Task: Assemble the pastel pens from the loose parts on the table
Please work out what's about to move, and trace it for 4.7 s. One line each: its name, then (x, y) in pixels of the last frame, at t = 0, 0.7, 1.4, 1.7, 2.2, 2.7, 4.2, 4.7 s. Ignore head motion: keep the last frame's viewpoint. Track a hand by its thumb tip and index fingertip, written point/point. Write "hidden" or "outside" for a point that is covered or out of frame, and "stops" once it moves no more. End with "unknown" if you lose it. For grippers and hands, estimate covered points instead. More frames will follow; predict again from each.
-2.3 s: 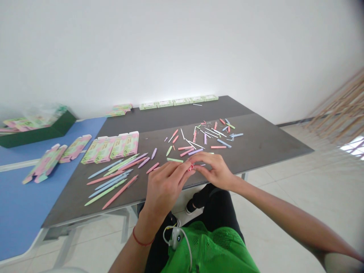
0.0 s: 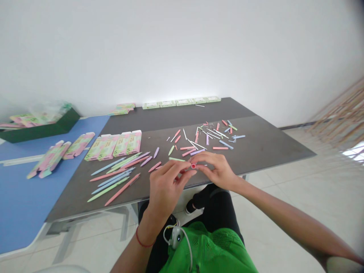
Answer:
pink pen barrel: (193, 166) (194, 162) (196, 158) (193, 160) (192, 158) (191, 155) (185, 171) (185, 172)
left hand: (195, 171)/(194, 170) (193, 171)/(189, 169) (193, 170)/(192, 168) (194, 170)/(194, 166) (191, 169)/(192, 167) (189, 166)/(190, 167) (189, 171)/(186, 159) (192, 177)/(188, 165)
right hand: (195, 167)/(191, 167) (200, 156)/(201, 148) (200, 149)/(202, 142) (197, 154)/(192, 151) (196, 151)/(191, 147) (194, 147)/(192, 142) (189, 167)/(191, 168) (185, 169)/(189, 170)

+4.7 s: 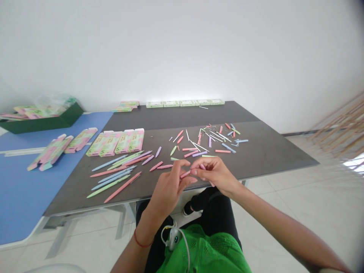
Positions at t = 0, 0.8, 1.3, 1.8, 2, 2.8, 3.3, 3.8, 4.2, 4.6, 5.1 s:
pink pen barrel: (188, 174) (209, 159) (204, 160) stops
pink pen barrel: (191, 154) (191, 154) (191, 154) (188, 151) (187, 152) (187, 166) (184, 169) (183, 170) (185, 165) (186, 164) (187, 162)
small pen clicker piece: hidden hidden (178, 180) (178, 180) (178, 178) (188, 169) hidden hidden hidden hidden hidden
left hand: (195, 179)/(191, 167) (175, 182)/(178, 180) (173, 183)/(177, 182) (173, 184)/(177, 182) (174, 182)/(176, 180) (187, 174)/(190, 174) (192, 170)/(192, 171) (194, 168)/(195, 170) (193, 167)/(195, 164) (194, 169)/(192, 165) (188, 167)/(188, 168)
right hand: (189, 171)/(192, 172) (208, 159)/(201, 163) (200, 157)/(196, 155) (191, 154)/(189, 153) (191, 155)/(189, 155) (188, 171)/(191, 167) (189, 169)/(190, 166) (188, 169)/(189, 166) (187, 167)/(188, 164) (187, 166)/(188, 165) (188, 166)/(188, 159)

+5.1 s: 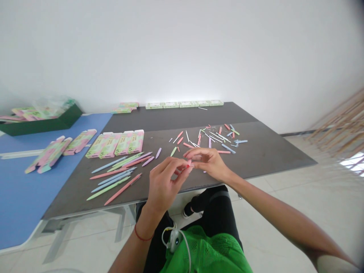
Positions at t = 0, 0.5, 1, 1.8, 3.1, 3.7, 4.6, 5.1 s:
pink pen barrel: (189, 163) (188, 164) (189, 160) (188, 165) (189, 169) (205, 184) (198, 164) (196, 163)
small pen clicker piece: hidden hidden hidden hidden hidden (184, 174) (193, 168) hidden
left hand: (189, 168)/(189, 169) (191, 172)/(186, 170) (190, 170)/(187, 166) (190, 170)/(189, 167) (189, 171)/(189, 164) (182, 177)/(185, 176) (190, 175)/(190, 177) (195, 170)/(194, 173)
right hand: (189, 167)/(189, 160) (188, 156)/(188, 151) (192, 149)/(192, 145) (187, 165)/(188, 167) (186, 168)/(188, 171) (186, 175)/(188, 177) (194, 159)/(198, 150) (192, 159)/(195, 153)

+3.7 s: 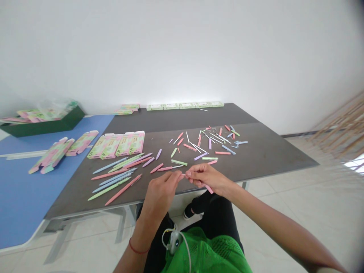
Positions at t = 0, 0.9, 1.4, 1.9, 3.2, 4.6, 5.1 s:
pink pen barrel: (204, 185) (197, 165) (196, 164) hidden (192, 167) (199, 166) (197, 169)
pink pen tip section with white refill: (167, 168) (167, 168) (167, 168) (167, 168) hidden (172, 170) (174, 171)
small pen clicker piece: (184, 175) (192, 169) hidden hidden hidden hidden hidden
left hand: (182, 177)/(184, 177) (189, 175)/(189, 177) (194, 171)/(193, 174) (193, 171)/(195, 165) (194, 170)/(193, 167) (168, 173)/(170, 172) (169, 175)/(173, 174)
right hand: (185, 176)/(187, 178) (193, 160)/(198, 151) (192, 160)/(195, 154) unknown

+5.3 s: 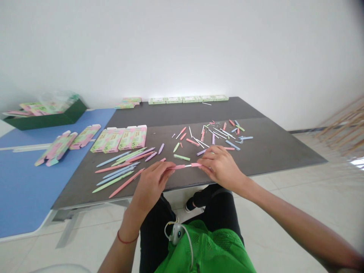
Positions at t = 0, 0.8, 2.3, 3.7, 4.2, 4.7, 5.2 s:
pink pen tip section with white refill: (178, 167) (178, 169) (179, 171) stops
left hand: (174, 170)/(177, 169) (179, 171)/(178, 167) (181, 173)/(182, 170) (180, 174)/(181, 174) (178, 172)/(180, 176) (182, 176)/(181, 169) (180, 172)/(181, 173)
right hand: (199, 165)/(198, 166) (196, 168)/(194, 168) (194, 171)/(196, 179) (192, 174)/(188, 178) (193, 174)/(191, 177) stops

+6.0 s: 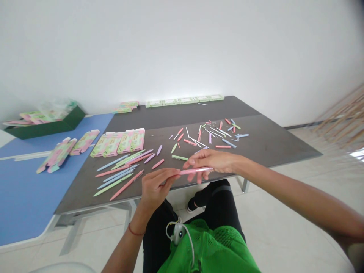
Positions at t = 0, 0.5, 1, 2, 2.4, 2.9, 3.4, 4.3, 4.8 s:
pink pen barrel: (201, 170) (199, 157) (203, 165) (203, 161) (202, 161) (206, 162) (207, 164) (203, 165) (194, 174)
pink pen tip section with white refill: (183, 173) (187, 172) (193, 175) (192, 173) (191, 173) (191, 173) (191, 172) (186, 174) (184, 176)
left hand: (178, 176)/(180, 174) (187, 176)/(185, 176) (195, 179)/(192, 178) (190, 178)/(193, 182) (191, 175)/(193, 179) (189, 178)/(190, 179) (189, 176)/(189, 176) (180, 178)/(183, 179) (183, 178)/(185, 179)
right hand: (188, 164)/(187, 170) (207, 139)/(201, 158) (208, 144)/(212, 159) (205, 140)/(213, 158) (204, 141)/(214, 158) (209, 142)/(217, 160) (214, 143)/(220, 163) (203, 147)/(204, 154) (188, 176)/(190, 183)

